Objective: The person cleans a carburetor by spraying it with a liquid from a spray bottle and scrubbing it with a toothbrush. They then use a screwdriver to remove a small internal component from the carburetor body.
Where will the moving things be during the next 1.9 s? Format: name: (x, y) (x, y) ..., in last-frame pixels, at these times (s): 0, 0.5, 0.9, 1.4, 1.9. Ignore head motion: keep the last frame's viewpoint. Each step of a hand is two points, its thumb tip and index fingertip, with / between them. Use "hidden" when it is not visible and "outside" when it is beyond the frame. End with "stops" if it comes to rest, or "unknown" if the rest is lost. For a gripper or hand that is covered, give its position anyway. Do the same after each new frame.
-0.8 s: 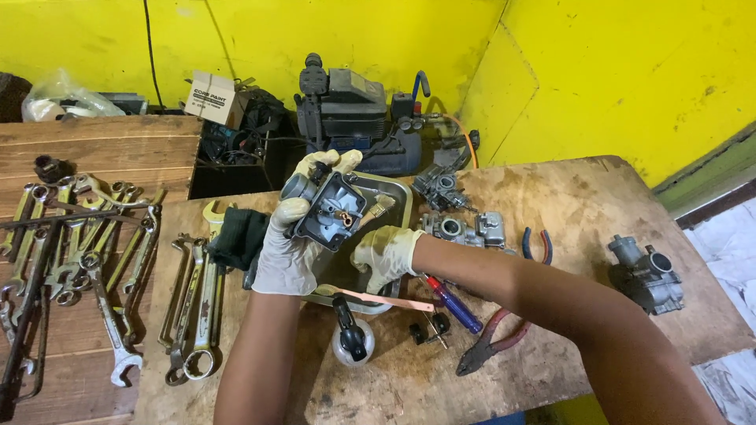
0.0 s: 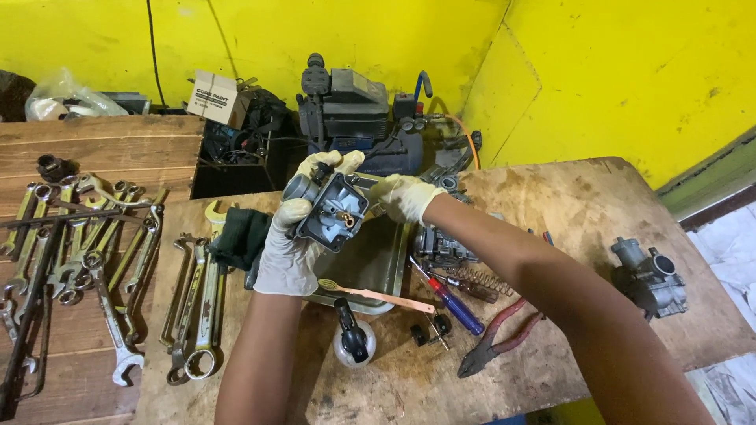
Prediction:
right hand: (377, 206)/(375, 203) (366, 229)/(377, 224) (361, 245)/(372, 225) (359, 246)/(365, 230) (375, 226)/(377, 217)

